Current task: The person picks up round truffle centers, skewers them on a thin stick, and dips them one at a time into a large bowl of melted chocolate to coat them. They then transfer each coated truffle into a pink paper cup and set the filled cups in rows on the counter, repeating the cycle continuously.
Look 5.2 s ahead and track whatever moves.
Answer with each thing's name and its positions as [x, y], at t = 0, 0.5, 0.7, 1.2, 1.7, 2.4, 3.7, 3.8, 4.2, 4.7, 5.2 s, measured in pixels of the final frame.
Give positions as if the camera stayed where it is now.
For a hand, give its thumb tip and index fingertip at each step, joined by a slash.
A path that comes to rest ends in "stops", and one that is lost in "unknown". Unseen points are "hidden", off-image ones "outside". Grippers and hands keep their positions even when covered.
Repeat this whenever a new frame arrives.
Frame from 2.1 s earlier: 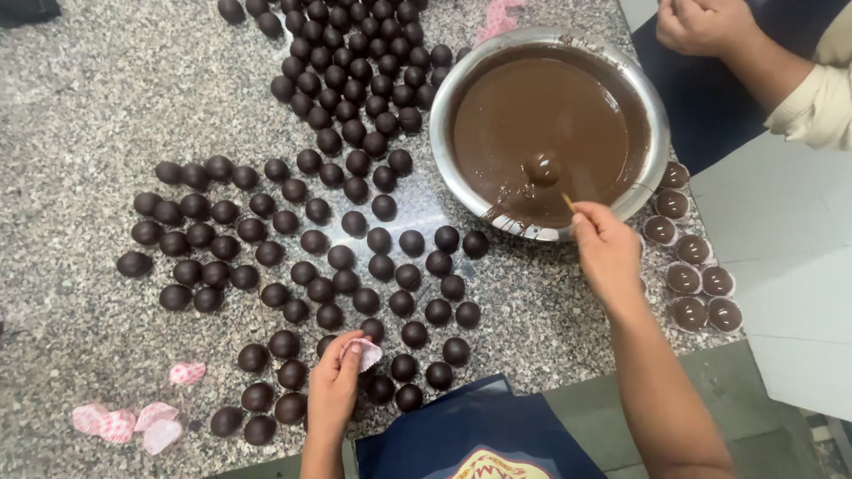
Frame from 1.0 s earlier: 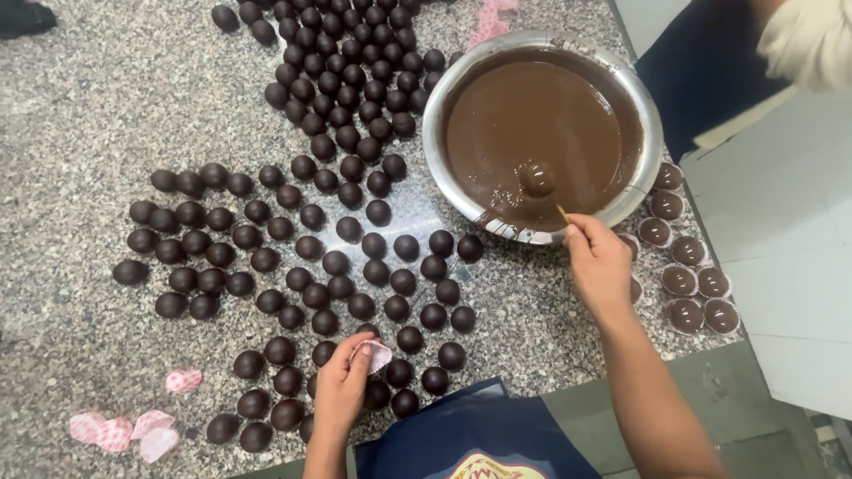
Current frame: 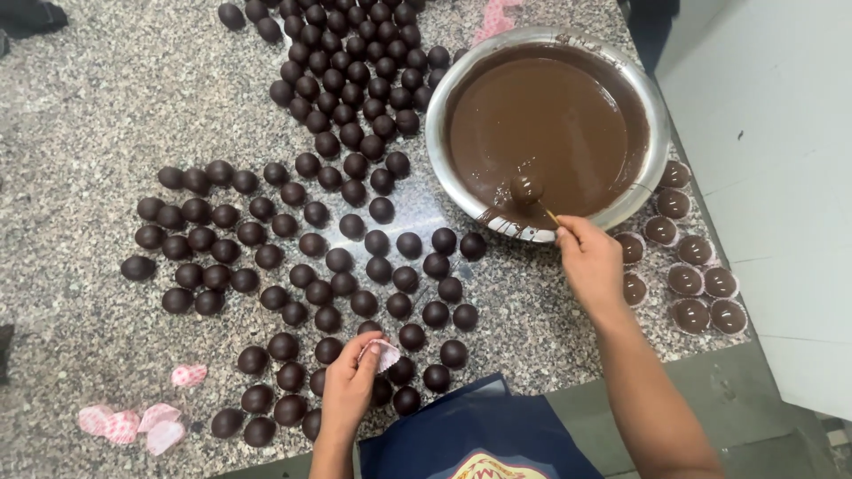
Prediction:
thin wooden skewer: [551, 216] [544, 215] [545, 215] [545, 217] [548, 215] [525, 226] [429, 350] [429, 347] [438, 339] [443, 340] [445, 350]
round chocolate truffle: [526, 190] [520, 192] [521, 188] [521, 188] [523, 189] [497, 200] [393, 338] [394, 335] [405, 327] [410, 326] [412, 335]
pink paper cup: [385, 354] [386, 355] [387, 354] [385, 354] [382, 343] [373, 347] [387, 347] [386, 346] [391, 341] [399, 342] [398, 346]
left hand: [375, 347]/[379, 337] [377, 347]/[382, 336] [379, 346]/[383, 335] [376, 346]/[382, 336] [372, 338]/[381, 322] [369, 356]/[373, 323] [360, 332]/[390, 320] [363, 333]/[393, 318] [377, 348]/[388, 317] [390, 348]/[395, 323] [387, 351]/[394, 327]
right hand: [564, 229]/[562, 215] [556, 229]/[555, 215] [555, 230]/[554, 217] [554, 231]/[554, 218] [559, 228]/[559, 215] [536, 239]/[533, 226] [447, 363]/[440, 350] [447, 360]/[440, 348] [458, 352]/[448, 345] [464, 354]/[452, 348] [467, 364]/[454, 358]

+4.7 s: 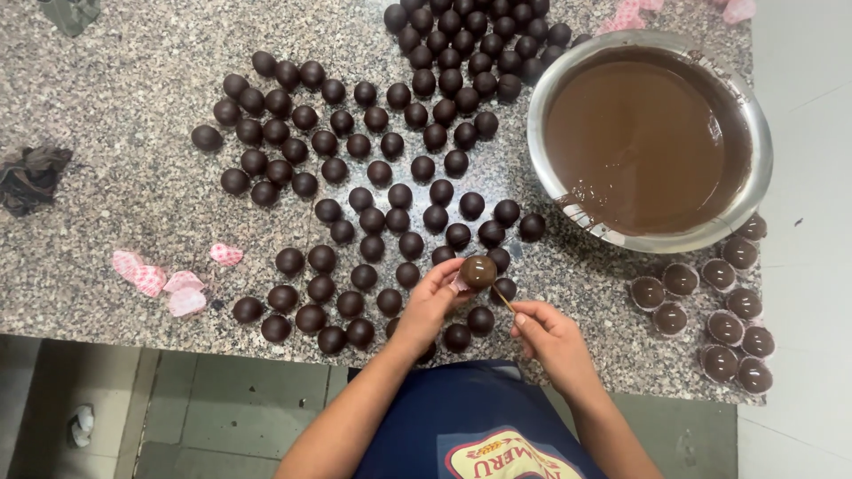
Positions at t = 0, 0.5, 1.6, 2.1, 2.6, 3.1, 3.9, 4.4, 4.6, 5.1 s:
thin wooden skewer: [503, 298] [502, 308] [522, 316] [586, 312] [591, 319] [575, 318] [565, 318] [544, 319] [519, 326] [349, 323]
round chocolate truffle: [478, 271] [477, 280] [496, 282] [568, 272] [574, 278] [557, 279] [547, 277] [525, 282] [497, 287] [314, 296]
pink paper cup: [462, 281] [460, 284] [457, 286] [501, 273] [532, 280] [535, 292] [536, 277] [522, 284] [494, 290] [309, 299]
left hand: [453, 283]/[464, 262] [449, 283]/[462, 266] [443, 275]/[458, 270] [499, 262]/[497, 268] [527, 257]/[530, 261] [519, 245]/[542, 261] [523, 244]/[553, 264] [497, 250]/[527, 262] [467, 256]/[502, 267] [257, 286]/[302, 274]
right hand: [520, 319]/[508, 308] [520, 329]/[507, 318] [539, 335]/[525, 323] [595, 337]/[588, 322] [603, 344]/[595, 327] [586, 347]/[578, 328] [575, 342]/[568, 326] [553, 340]/[544, 328] [529, 341]/[521, 331] [359, 338]/[353, 331]

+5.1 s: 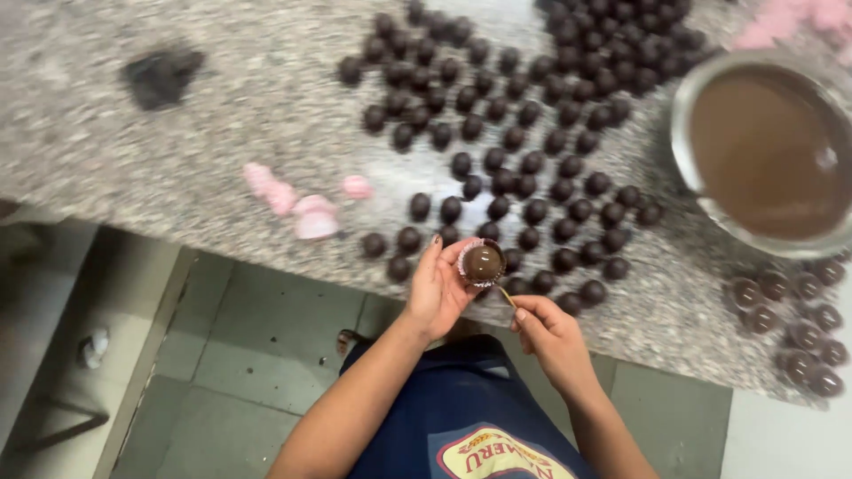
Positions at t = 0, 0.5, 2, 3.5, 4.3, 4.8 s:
thin wooden skewer: [509, 298] [251, 228] outside outside outside [178, 129]
round chocolate truffle: [483, 263] [199, 211] outside outside outside hidden
pink paper cup: [481, 265] [202, 214] outside outside outside hidden
left hand: [435, 238]/[477, 239] [142, 288]/[178, 268] outside outside outside [117, 34]/[130, 24]
right hand: [520, 315]/[508, 307] [265, 237]/[261, 234] outside outside outside/[7, 90] [168, 169]/[180, 170]

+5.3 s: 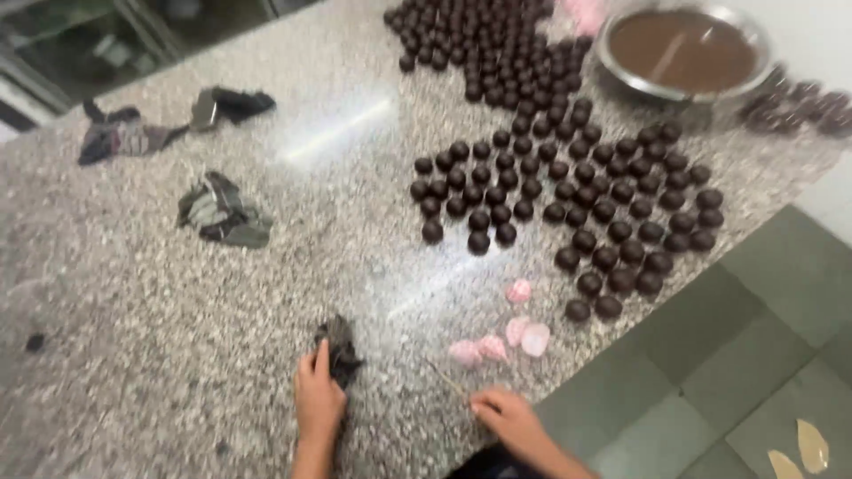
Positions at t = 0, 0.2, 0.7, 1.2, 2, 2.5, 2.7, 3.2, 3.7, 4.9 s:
thin wooden skewer: [447, 381] [438, 373] [408, 375] [397, 403] [843, 321] outside outside outside [815, 195] [811, 187]
round chocolate truffle: hidden hidden hidden hidden hidden hidden hidden [774, 151] [774, 151] [802, 155]
pink paper cup: [535, 339] [535, 339] [535, 339] [535, 339] [535, 339] [529, 338] [530, 336] [716, 286] [708, 237] [737, 242]
small dark crumpled rag: [338, 350] [338, 356] [364, 375] [348, 372] [380, 340] stops
left hand: [326, 376]/[318, 344] [333, 386]/[345, 334] [353, 390]/[354, 367] [344, 371]/[345, 362] [583, 309]/[584, 283] [609, 283]/[602, 279] [621, 265]/[611, 263] [840, 198]/[832, 195] [812, 160]/[803, 160] [832, 146]/[823, 146]
right hand: [476, 408]/[475, 409] [472, 405]/[467, 402] [432, 395]/[422, 395] [422, 432]/[426, 432] outside/[851, 378] outside outside outside [847, 201]/[826, 203] [836, 193]/[816, 194]

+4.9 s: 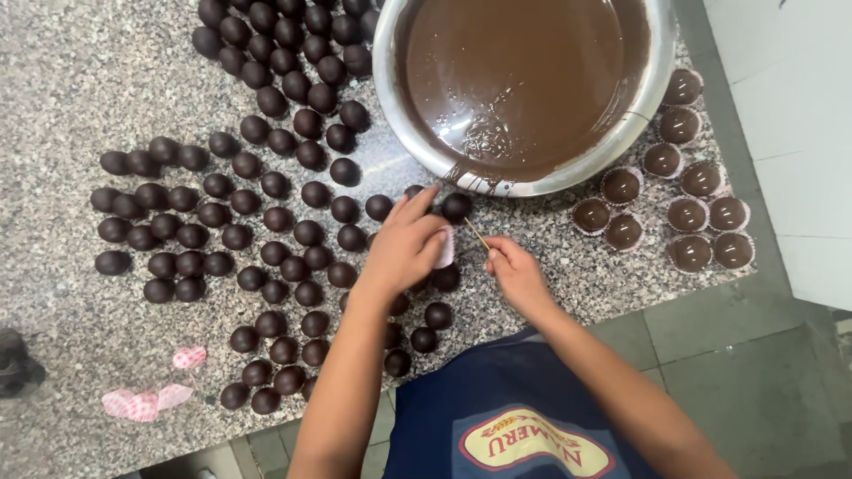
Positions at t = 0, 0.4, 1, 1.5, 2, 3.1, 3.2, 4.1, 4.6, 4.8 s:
thin wooden skewer: [478, 236] [508, 273] [540, 109] [542, 84] [542, 86] [560, 94] [564, 98] [568, 116] [558, 116] [558, 117]
round chocolate truffle: [457, 208] [483, 240] [505, 80] [520, 67] [522, 69] [525, 74] [527, 74] [541, 66] [534, 74] [534, 75]
pink paper cup: [443, 246] [419, 296] [464, 309] [428, 289] [429, 286] stops
left hand: [441, 235]/[444, 225] [414, 285]/[430, 276] [451, 304]/[464, 299] [412, 284]/[424, 278] [411, 281]/[424, 274] [409, 280]/[422, 274] [411, 280]/[423, 273] [417, 278]/[430, 273] stops
right hand: [492, 253]/[482, 244] [525, 295]/[513, 283] [557, 129]/[560, 113] [564, 108]/[561, 94] [564, 107]/[561, 95] [578, 109]/[580, 102] [582, 115]/[582, 106] [579, 139]/[583, 129] [571, 144]/[569, 138] [570, 145]/[567, 140]

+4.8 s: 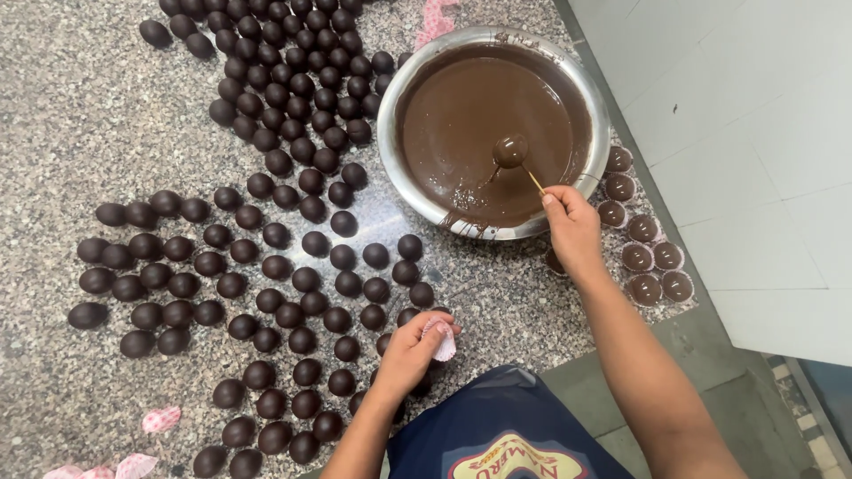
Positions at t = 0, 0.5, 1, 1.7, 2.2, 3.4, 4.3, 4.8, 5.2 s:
thin wooden skewer: [532, 178] [533, 181] [534, 177] [516, 207] [511, 212] [498, 224] [498, 242] [499, 271] [495, 299]
round chocolate truffle: [510, 150] [511, 152] [510, 148] [495, 179] [488, 183] [476, 198] [478, 212] [476, 242] [472, 271]
pink paper cup: [442, 339] [442, 339] [442, 339] [443, 340] [441, 338] [433, 333] [413, 313] [421, 297] [445, 276]
left hand: [443, 327]/[451, 322] [442, 327]/[452, 321] [442, 327]/[450, 321] [444, 326]/[452, 321] [441, 324]/[450, 319] [428, 318]/[439, 310] [402, 298]/[412, 288] [408, 283]/[419, 272] [420, 250]/[448, 254]
right hand: [547, 197]/[544, 194] [547, 199]/[539, 199] [548, 197]/[540, 197] [530, 225]/[521, 226] [523, 227]/[513, 230] [512, 239]/[503, 240] [513, 257]/[503, 258] [515, 288]/[505, 290] [518, 319]/[506, 321]

